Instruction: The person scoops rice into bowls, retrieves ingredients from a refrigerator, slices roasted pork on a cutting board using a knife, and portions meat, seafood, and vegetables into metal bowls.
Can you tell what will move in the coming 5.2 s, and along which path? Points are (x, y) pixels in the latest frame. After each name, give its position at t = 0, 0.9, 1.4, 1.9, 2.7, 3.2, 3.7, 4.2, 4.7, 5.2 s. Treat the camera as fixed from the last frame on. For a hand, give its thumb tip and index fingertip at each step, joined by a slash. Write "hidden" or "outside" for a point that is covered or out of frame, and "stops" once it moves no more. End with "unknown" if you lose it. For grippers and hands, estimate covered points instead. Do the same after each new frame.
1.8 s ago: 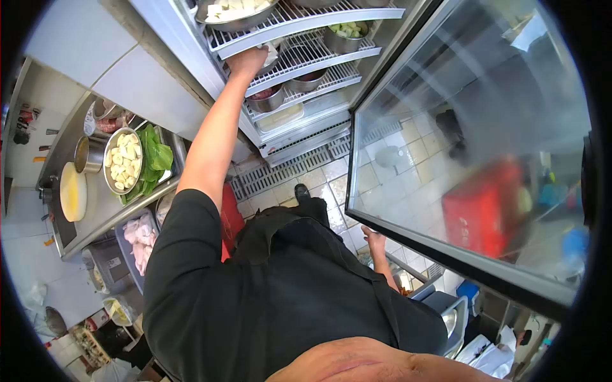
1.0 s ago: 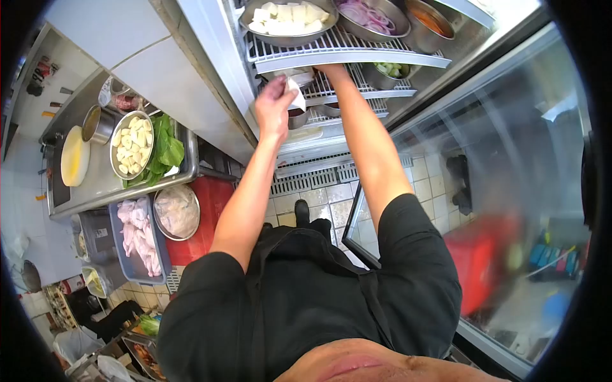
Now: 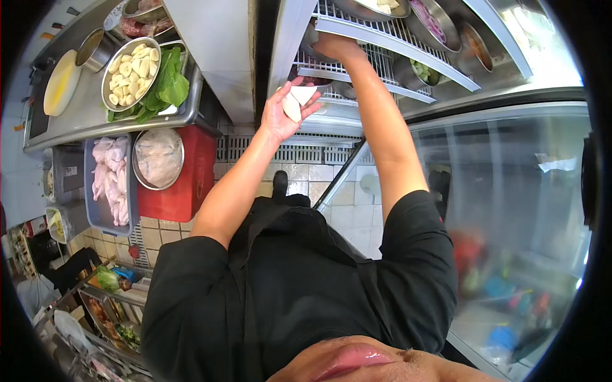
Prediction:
glass refrigerator door: (483, 220) (483, 220) (483, 220) (483, 220) (483, 220) (413, 235) (412, 65) stops
larger handful of white vegetable wedges: (296, 100) (295, 98) (301, 104) (302, 111) (279, 144) (211, 211) (334, 230) (419, 235) (457, 311) (426, 343)
smaller handful of white vegetable wedges: hidden hidden hidden (336, 51) (329, 172) (368, 265) (382, 245) (433, 280) (408, 332) (390, 355)
left hand: (287, 82)/(302, 79) (290, 84)/(304, 81) (293, 93)/(309, 89) (296, 100)/(310, 97) (265, 133)/(292, 131) (200, 202)/(229, 202) (261, 249)/(279, 238) (430, 230)/(422, 233) (464, 308)/(458, 313) (431, 344)/(421, 346)
right hand: (318, 38)/(319, 28) (295, 107)/(296, 75) (344, 38)/(356, 28) (341, 39)/(347, 32) (339, 181)/(335, 166) (375, 263)/(375, 256) (388, 247)/(386, 238) (433, 284)/(435, 280) (406, 337)/(407, 333) (388, 358)/(389, 356)

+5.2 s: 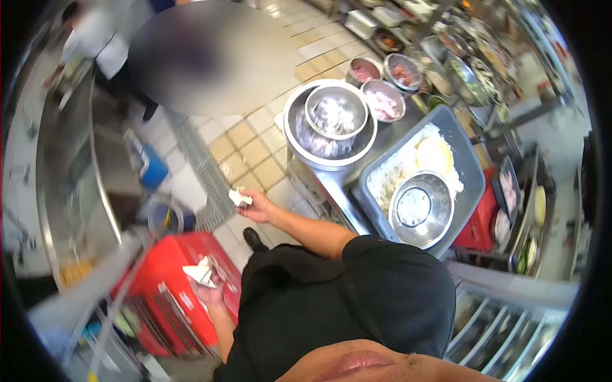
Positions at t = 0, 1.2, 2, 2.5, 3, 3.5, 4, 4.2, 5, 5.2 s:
larger handful of white vegetable wedges: (201, 272) (244, 17) outside outside outside outside hidden hidden hidden hidden
smaller handful of white vegetable wedges: (240, 198) (307, 30) (361, 12) outside outside outside outside outside outside hidden
shallow metal bowl: hidden hidden (443, 12) (443, 12) (443, 12) (443, 12) (445, 14) (445, 11) outside outside
left hand: (186, 277)/(199, 257) (241, 10)/(251, 16) outside outside outside outside (448, 13)/(446, 15) (444, 9)/(443, 9) outside outside
right hand: (240, 190)/(236, 192) (312, 29)/(310, 29) (365, 12)/(363, 13) outside outside outside outside/(414, 0) outside/(417, 2) outside outside

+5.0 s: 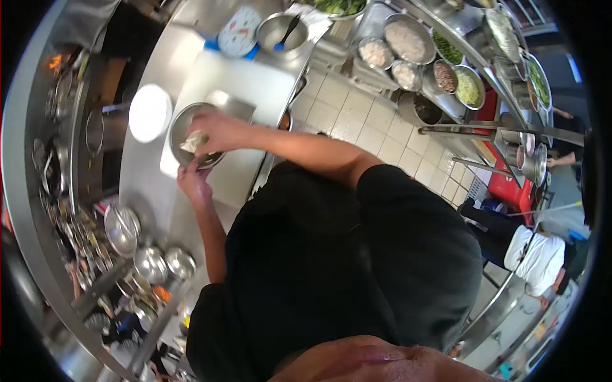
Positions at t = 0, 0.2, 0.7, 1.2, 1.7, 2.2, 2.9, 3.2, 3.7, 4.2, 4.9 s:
shallow metal bowl: (197, 136) (200, 187) (202, 220) (202, 220) (202, 220) (202, 220) (202, 220) (202, 220) (202, 220) (202, 220) hidden
small pale piece of roast pork: hidden hidden hidden hidden hidden hidden hidden (309, 95) (356, 111) (321, 112) (346, 141)
browned chunk of roast pork: hidden hidden hidden hidden hidden hidden (287, 83) (314, 93) (346, 109) (277, 136) (307, 111)
left hand: (195, 160)/(191, 159) (203, 210)/(200, 210) (222, 242)/(227, 243) (321, 127)/(319, 128) (300, 99)/(297, 98) (282, 94)/(276, 94) (294, 87)/(285, 88) (310, 92)/(309, 90) (351, 111)/(346, 103) (284, 140)/(270, 128) (307, 108)/(306, 105)
right hand: (201, 151)/(192, 131) (244, 146)/(242, 136) (346, 142)/(346, 142) (348, 143)/(347, 145) (329, 140)/(327, 141) (333, 128)/(331, 131) (334, 124)/(331, 125) (336, 119)/(333, 120) (353, 116)/(357, 109) (324, 121)/(319, 110) (346, 145)/(345, 143)

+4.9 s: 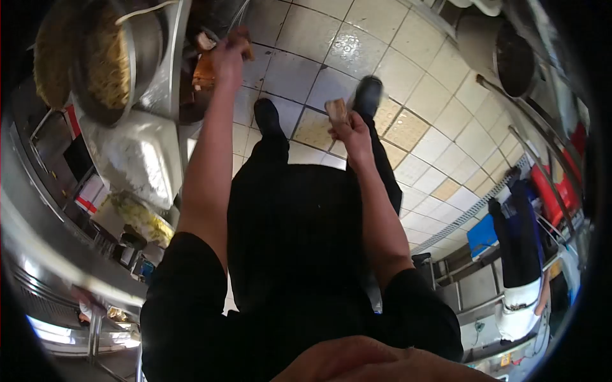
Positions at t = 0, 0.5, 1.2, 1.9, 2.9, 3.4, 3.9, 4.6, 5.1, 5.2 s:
small pale piece of roast pork: (338, 114) (336, 100) (351, 79) (347, 77) (358, 77) (340, 86) (336, 82) (337, 79) (343, 81) (346, 80)
strip of roast pork: hidden hidden outside outside outside outside (233, 2) (227, 7) outside outside
left hand: (243, 41)/(241, 36) (208, 4)/(203, 6) outside outside outside outside (234, 8)/(228, 3) outside outside outside
right hand: (337, 124)/(335, 115) (337, 111)/(337, 98) (351, 93)/(351, 74) (347, 92)/(348, 72) (357, 91)/(358, 72) (341, 98)/(342, 83) (337, 94)/(339, 82) (339, 91)/(339, 78) (344, 93)/(345, 79) (345, 91)/(347, 77)

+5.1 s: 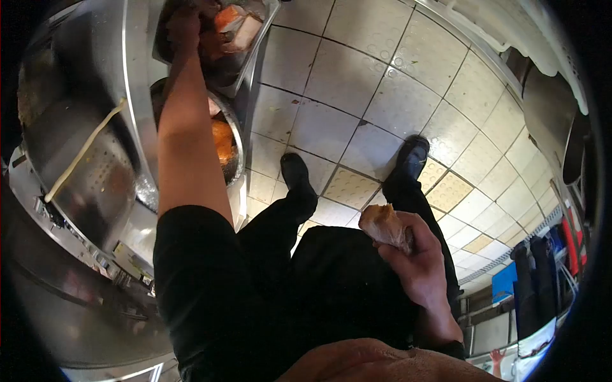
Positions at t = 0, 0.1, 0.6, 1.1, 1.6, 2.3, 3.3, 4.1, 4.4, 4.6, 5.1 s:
small pale piece of roast pork: (385, 226) (389, 225) (389, 211) (332, 268) hidden hidden hidden hidden hidden hidden hidden
roast pork belly block: hidden hidden (236, 96) outside outside (103, 367) (104, 367) (102, 366) (103, 364) (102, 366) (116, 368)
cleaver with red handle: hidden hidden hidden (81, 344) (81, 344) (91, 368) (105, 363) (104, 366) (103, 361) (103, 356) (95, 359)
left hand: (191, 7)/(178, 13) (194, 11)/(183, 13) (237, 136)/(221, 77) outside outside (117, 373)/(97, 365) (114, 371)/(99, 366) (114, 370)/(101, 366) (116, 369)/(103, 365) (114, 370)/(101, 364) (136, 370)/(117, 366)
right hand: (382, 250)/(389, 220) (385, 249)/(393, 218) (385, 233)/(390, 208) (327, 278)/(331, 267) (139, 349)/(141, 336) outside outside outside outside outside outside

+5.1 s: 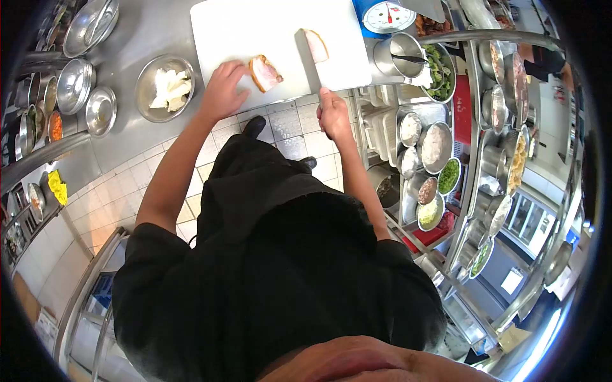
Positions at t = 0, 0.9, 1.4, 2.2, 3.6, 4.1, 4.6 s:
roast pork belly block: (265, 74) (264, 77) (269, 77) (261, 76) (159, 76) (157, 89) (157, 89)
thick slice of roast pork: (317, 45) (317, 45) (317, 45) (317, 45) (317, 45) (322, 41) (304, 67)
cleaver with red handle: (311, 69) (270, 79) (283, 71) (268, 76) (211, 98) (365, 98) (312, 74)
left hand: (248, 93)/(248, 70) (259, 86)/(262, 72) (269, 85)/(269, 68) (251, 90)/(251, 75) (169, 75)/(153, 66) (329, 55)/(310, 29) (296, 79)/(300, 63)
right hand: (323, 90)/(318, 105) (284, 102)/(283, 104) (296, 95)/(296, 98) (284, 99)/(282, 104) (240, 111)/(240, 130) (370, 124)/(355, 139) (330, 99)/(324, 110)

